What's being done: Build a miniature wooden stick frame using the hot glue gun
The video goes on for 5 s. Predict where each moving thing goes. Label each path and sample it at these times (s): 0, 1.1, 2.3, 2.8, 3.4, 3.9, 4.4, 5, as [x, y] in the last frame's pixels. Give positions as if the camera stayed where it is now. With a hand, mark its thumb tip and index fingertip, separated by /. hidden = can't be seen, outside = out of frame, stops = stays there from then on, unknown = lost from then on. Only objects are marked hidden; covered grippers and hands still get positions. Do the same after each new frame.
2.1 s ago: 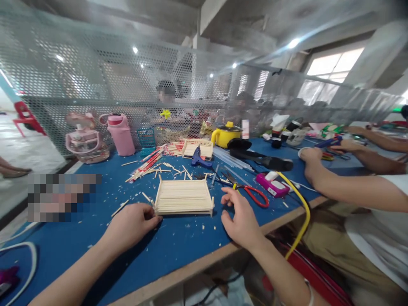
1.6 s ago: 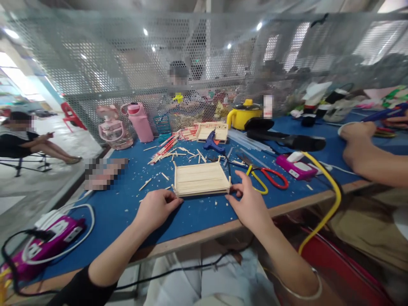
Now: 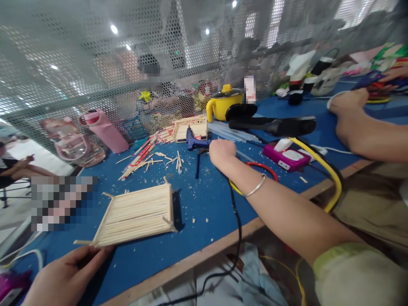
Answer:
wooden stick tray frame: hidden [161, 197] [146, 187] [146, 187] [154, 184] [156, 178] [159, 181] [155, 182]
right hand: [208, 151]/[213, 149] [208, 189]/[204, 187] [170, 175]/[181, 175] [169, 175]/[184, 178] [181, 163]/[182, 165] [188, 171]/[178, 156] [181, 186]/[178, 167] [172, 193]/[151, 190]

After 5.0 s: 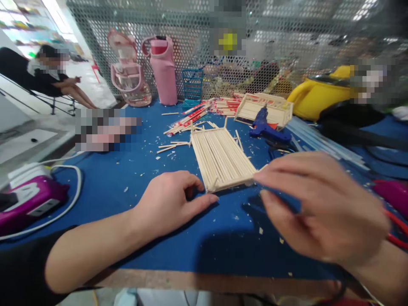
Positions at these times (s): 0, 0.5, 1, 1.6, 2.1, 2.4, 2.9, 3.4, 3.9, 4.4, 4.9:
wooden stick tray frame: [221, 158] [212, 157] [215, 155] [222, 158] [221, 157] stops
short wooden stick: [240, 140] [240, 140] [240, 140] [240, 140] [245, 137] [252, 141] [230, 203] [224, 189] [226, 193] [230, 187] [229, 187]
left hand: [214, 196]/[200, 195] [212, 193]/[202, 197] [211, 193]/[203, 197] [209, 195]/[204, 196] [209, 195]/[204, 196] [208, 196]/[204, 196] [208, 196]/[206, 194] [207, 197]/[202, 198] [188, 183]/[221, 175] stops
right hand: [268, 191]/[254, 175] [236, 191]/[212, 173] [232, 193]/[214, 175] [250, 142]/[250, 147] [246, 149]/[245, 153] [256, 140]/[256, 144] [250, 202]/[237, 198] [242, 194]/[229, 191] [243, 197]/[229, 192] [245, 192]/[232, 187] [244, 191]/[231, 186]

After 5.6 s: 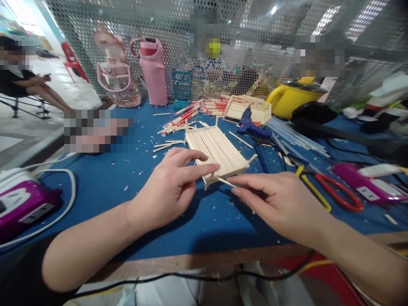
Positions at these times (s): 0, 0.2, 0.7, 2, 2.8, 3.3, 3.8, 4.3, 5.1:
wooden stick tray frame: [217, 151] [216, 152] [216, 152] [218, 152] [216, 155] [212, 149] [206, 147] [206, 146] [212, 148]
short wooden stick: [228, 183] [229, 187] [223, 183] hidden [241, 137] [238, 141] stops
left hand: [191, 176]/[218, 168] [192, 176]/[218, 168] [191, 176]/[218, 169] [190, 178]/[217, 159] [210, 188]/[203, 189] [203, 181]/[194, 180] [200, 174]/[196, 176] [197, 173]/[198, 176] [197, 173]/[192, 163]
right hand: [235, 187]/[223, 184] [242, 193]/[231, 189] [236, 190]/[227, 185] outside [246, 139]/[241, 143] [240, 128]/[230, 129] [210, 160]/[199, 159] [209, 162]/[198, 164] [301, 106]/[318, 68]

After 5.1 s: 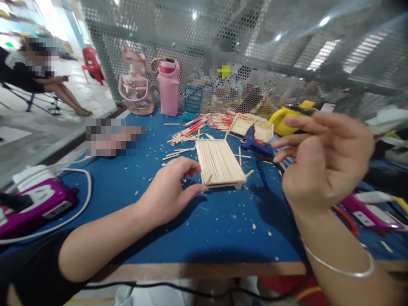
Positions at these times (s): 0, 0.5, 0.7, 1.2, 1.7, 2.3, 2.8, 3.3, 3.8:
wooden stick tray frame: [219, 162] [227, 164] [228, 164] [227, 194] [236, 194] [208, 170] stops
left hand: [205, 185]/[201, 175] [192, 168]/[200, 150] [198, 154]/[191, 148] [209, 189]/[185, 168] [198, 184]/[192, 184] [181, 188]/[172, 195] [156, 139]/[155, 133] [164, 132]/[165, 136] [165, 150]/[175, 145]
right hand: [301, 141]/[314, 115] [262, 143]/[256, 147] [240, 161]/[242, 168] [242, 154]/[231, 153] [276, 208]/[250, 191] [233, 168]/[228, 155] [240, 155]/[236, 153] [249, 144]/[244, 138] [202, 127]/[198, 126]

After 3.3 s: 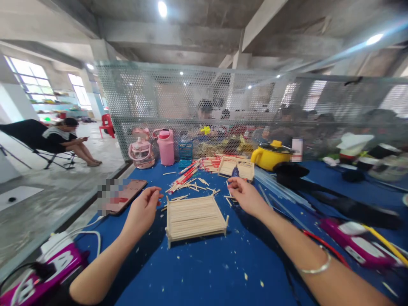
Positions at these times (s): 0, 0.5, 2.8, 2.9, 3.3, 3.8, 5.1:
long wooden chopstick: hidden hidden [196, 249] [201, 247] [245, 224] [287, 201] [266, 230]
long wooden chopstick: hidden hidden [194, 251] [199, 249] [246, 226] [289, 204] [225, 202]
red and clear chopstick wrapper: hidden [187, 171] outside outside [172, 249] [141, 191] [168, 229]
left hand: [160, 189]/[161, 189] [161, 202]/[169, 195] [211, 290]/outside [216, 290]/outside unknown
right hand: [229, 187]/[225, 181] [192, 173]/[189, 172] unknown

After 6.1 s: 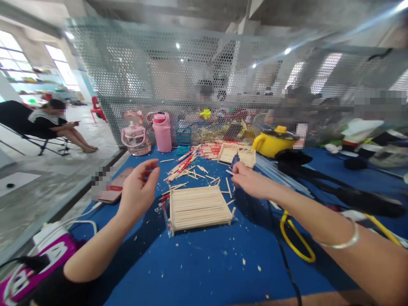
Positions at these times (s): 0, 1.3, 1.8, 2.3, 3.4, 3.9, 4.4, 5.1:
long wooden chopstick: [235, 175] [249, 166] [231, 182] [231, 186] [210, 176] [198, 182] [194, 184] [194, 185]
left hand: [161, 170]/[160, 162] [169, 202]/[166, 203] unknown
right hand: [230, 177]/[232, 176] [243, 161]/[240, 168] [233, 189]/[229, 191] [243, 204]/[226, 190] [232, 177]/[230, 179] [224, 177]/[222, 178] [222, 178]/[218, 179] [221, 180]/[219, 182]

